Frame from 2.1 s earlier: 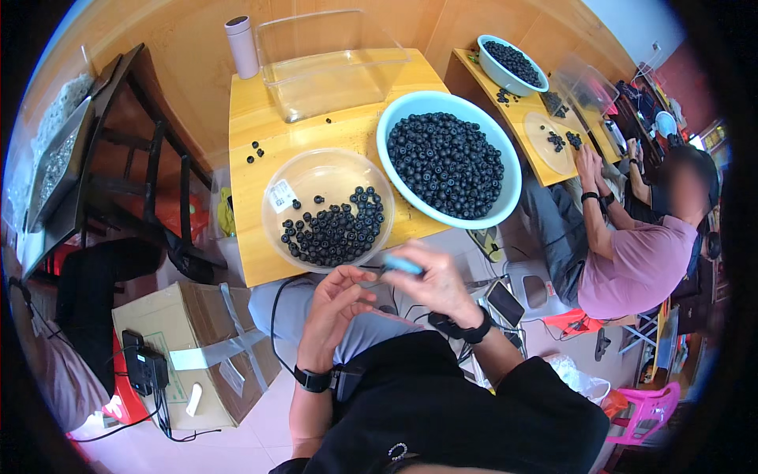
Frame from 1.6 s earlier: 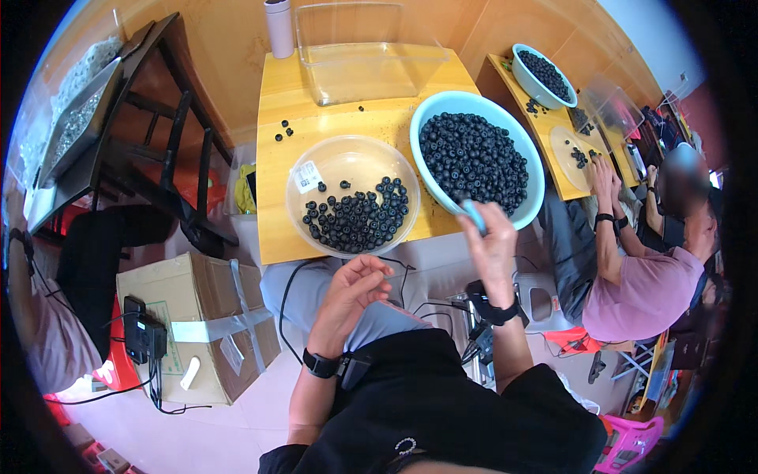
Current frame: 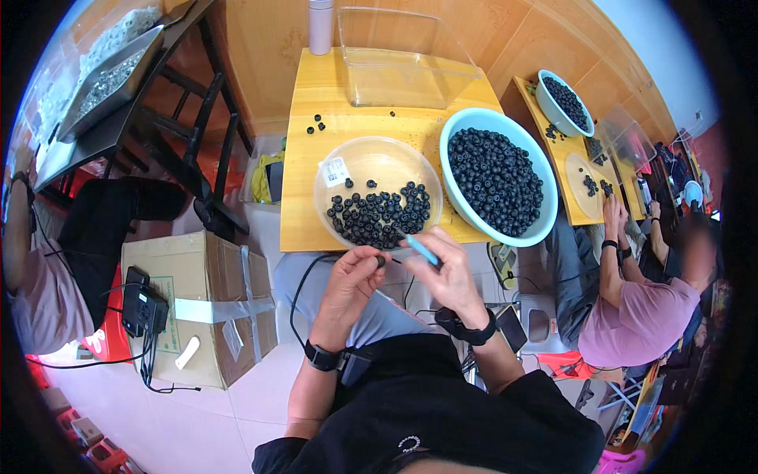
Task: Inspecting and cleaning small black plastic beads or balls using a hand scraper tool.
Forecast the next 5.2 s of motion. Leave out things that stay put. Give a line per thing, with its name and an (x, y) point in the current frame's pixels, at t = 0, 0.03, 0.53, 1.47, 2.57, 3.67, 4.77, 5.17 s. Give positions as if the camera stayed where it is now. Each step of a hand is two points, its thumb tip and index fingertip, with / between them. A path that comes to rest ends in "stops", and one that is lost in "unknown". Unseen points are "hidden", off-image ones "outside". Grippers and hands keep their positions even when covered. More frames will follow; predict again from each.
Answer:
light blue scraper knife: (419, 248) (422, 247) (412, 271) (443, 257) (444, 269) (437, 213) (395, 264) (399, 272)
small black bead: (380, 261) (378, 260) (393, 261) (405, 273) (411, 279) hidden hidden hidden
left hand: (374, 261)/(374, 252) (372, 260)/(373, 251) (384, 264)/(388, 252) (397, 274)/(395, 268) (404, 281)/(401, 273) (405, 279)/(409, 272) (389, 273)/(387, 259) (389, 277)/(389, 263)
right hand: (404, 265)/(403, 248) (411, 262)/(410, 247) (414, 280)/(412, 266) (437, 261)/(436, 250) (434, 279)/(434, 261) (443, 221)/(442, 212) (402, 277)/(400, 261) (401, 281)/(394, 262)

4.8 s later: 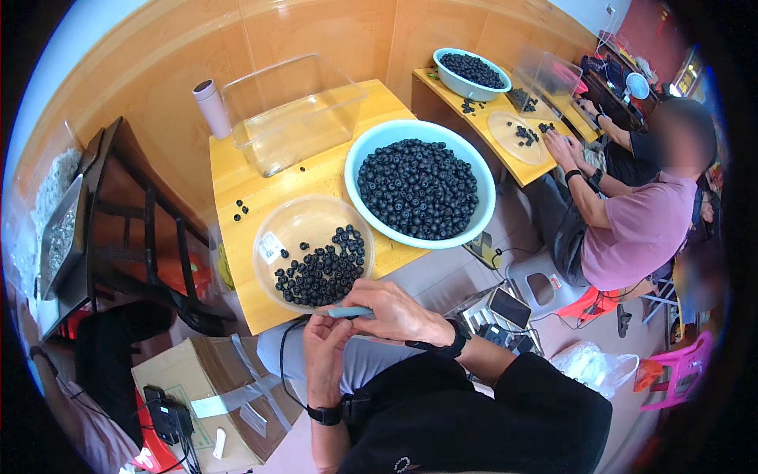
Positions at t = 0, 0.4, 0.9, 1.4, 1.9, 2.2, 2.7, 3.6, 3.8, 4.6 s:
light blue scraper knife: (346, 313) (351, 320) (389, 292) (374, 306) (373, 306) (373, 307) (376, 289) (374, 307) (414, 278) (292, 233)
small black bead: hidden hidden (353, 302) (357, 302) (358, 302) (358, 304) (356, 313) (368, 320) hidden hidden
small black bead: (304, 245) (304, 245) (304, 245) (304, 245) (304, 245) (304, 245) (304, 245) (304, 245) (304, 245) (313, 277)
left hand: (347, 321)/(341, 310) (346, 325)/(343, 313) (343, 306)/(343, 295) (347, 305)/(349, 295) (347, 306)/(350, 297) (347, 307)/(350, 298) (346, 314)/(349, 307) (360, 318)/(360, 309) (371, 314)/(370, 302) (354, 317)/(357, 311)
right hand: (357, 322)/(349, 309) (357, 326)/(341, 314) (388, 300)/(383, 287) (381, 312)/(377, 297) (381, 313)/(375, 296) (381, 314)/(375, 297) (383, 296)/(382, 283) (367, 328)/(365, 316) (402, 298)/(399, 286) (312, 238)/(309, 234)

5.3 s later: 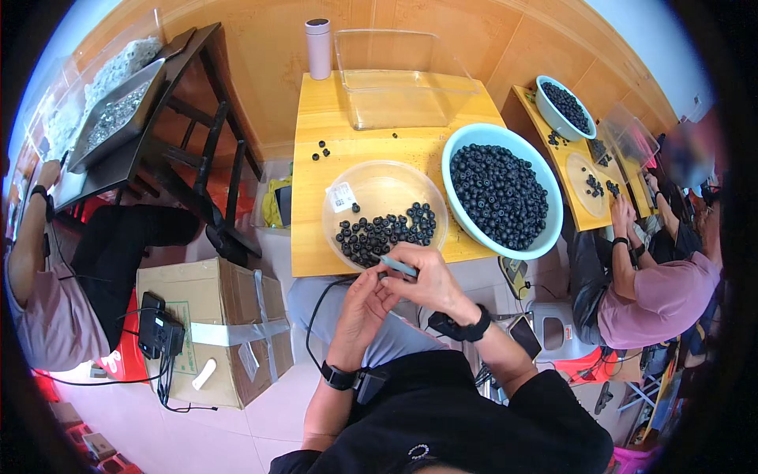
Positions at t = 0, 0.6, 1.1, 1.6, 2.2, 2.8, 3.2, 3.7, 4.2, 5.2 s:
light blue scraper knife: (397, 265) (430, 271) (427, 281) (428, 284) (449, 267) (434, 284) (551, 190) (354, 202) (347, 196) (418, 250)
small black bead: (383, 275) (396, 269) (408, 274) (410, 278) (412, 281) (421, 292) hidden hidden hidden hidden
small black bead: (355, 207) (355, 207) (355, 207) (355, 207) (355, 207) (355, 207) (355, 207) (355, 207) (366, 226) (389, 266)
left hand: (371, 273)/(384, 266) (385, 272)/(390, 263) (400, 276)/(401, 268) (401, 280)/(401, 273) (404, 281)/(402, 273) (411, 294)/(407, 282) (412, 295)/(410, 282) (393, 286)/(395, 271) (388, 283)/(392, 269) (384, 268)/(386, 254)
right hand: (389, 280)/(386, 268) (428, 278)/(424, 262) (430, 287)/(426, 270) (432, 289)/(428, 274) (442, 273)/(438, 260) (419, 303)/(419, 291) (528, 196)/(536, 178) (367, 212)/(368, 205) (365, 208)/(359, 201) (421, 260)/(419, 256)

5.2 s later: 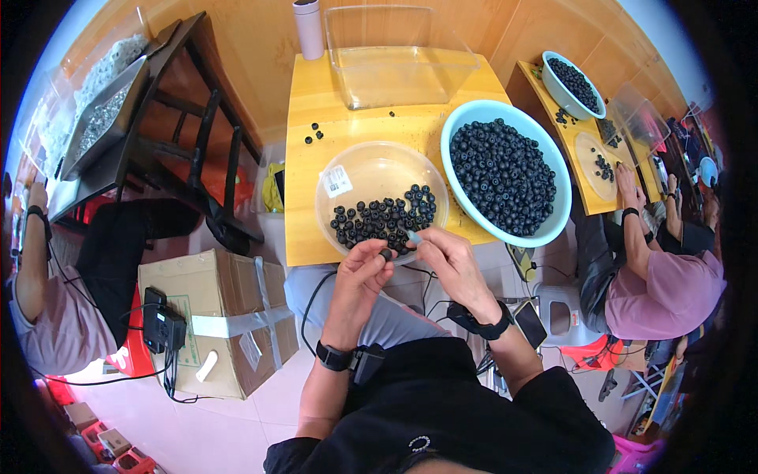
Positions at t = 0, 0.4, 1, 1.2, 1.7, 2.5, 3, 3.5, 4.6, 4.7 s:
light blue scraper knife: (415, 238) (419, 265) (419, 269) (447, 242) (426, 267) (573, 179) (472, 241) (465, 246) (428, 269) (428, 270)
small black bead: (386, 254) (399, 255) (403, 262) (404, 286) (406, 278) hidden hidden hidden hidden hidden
left hand: (379, 257)/(381, 242) (386, 257)/(393, 243) (392, 264)/(394, 256) (394, 280)/(398, 270) (403, 278)/(400, 264) (400, 281)/(403, 272) (365, 247)/(361, 239) (372, 239)/(375, 233) (399, 257)/(404, 247) (399, 257)/(404, 247)
right hand: (418, 248)/(416, 244) (423, 271)/(423, 259) (424, 275)/(424, 260) (452, 249)/(451, 239) (408, 288)/(406, 275) (538, 180)/(546, 159) (454, 246)/(453, 242) (450, 252)/(447, 249) (429, 276)/(431, 262) (429, 276)/(432, 263)

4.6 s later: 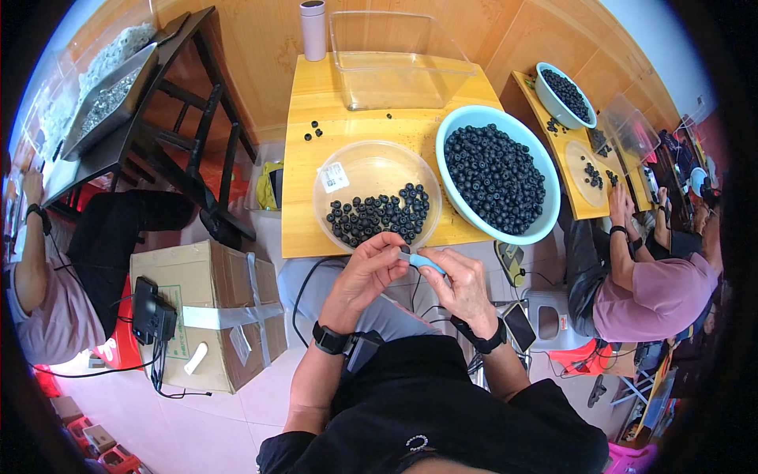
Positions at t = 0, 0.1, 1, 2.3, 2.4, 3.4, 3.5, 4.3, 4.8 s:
light blue scraper knife: (422, 262) (422, 262) (430, 263) (422, 275) (425, 271) (449, 245) (449, 245) (440, 250) (440, 251)
left hand: (394, 249)/(399, 240) (394, 249)/(399, 240) (396, 254)/(400, 246) (407, 271)/(407, 256) (407, 272)/(408, 256) (360, 224)/(360, 215) (361, 225)/(361, 217) (375, 234)/(375, 219) (379, 238)/(384, 224)
right hand: (423, 268)/(425, 255) (423, 268)/(426, 256) (432, 270)/(432, 256) (419, 283)/(419, 262) (419, 281)/(419, 261) (444, 249)/(444, 242) (443, 250)/(442, 242) (436, 254)/(435, 249) (435, 254)/(434, 249)

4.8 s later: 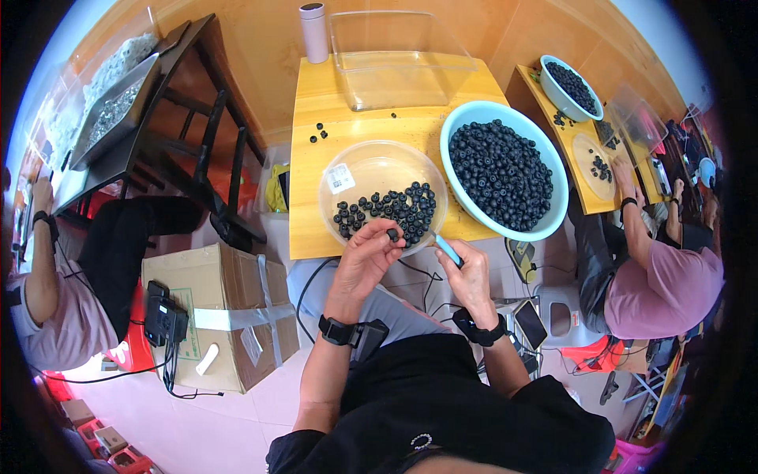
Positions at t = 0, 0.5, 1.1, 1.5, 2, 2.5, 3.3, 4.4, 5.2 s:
light blue scraper knife: (447, 249) (441, 248) (430, 256) (431, 257) (457, 230) (435, 254) (514, 224) (463, 248) (430, 257)
small black bead: (392, 235) (402, 241) (409, 245) (411, 247) (403, 263) (411, 263) hidden hidden hidden
left hand: (384, 238)/(389, 223) (392, 244)/(398, 228) (401, 245)/(405, 235) (401, 248)/(406, 239) (396, 264)/(400, 256) (405, 262)/(406, 251) (389, 252)/(392, 241) (387, 220)/(384, 211) (389, 248)/(395, 236)
right hand: (441, 253)/(440, 247) (438, 250)/(437, 242) (430, 263)/(431, 254) (431, 263)/(431, 252) (458, 237)/(461, 231) (419, 267)/(419, 249) (492, 234)/(494, 222) (458, 250)/(458, 244) (427, 262)/(424, 250)

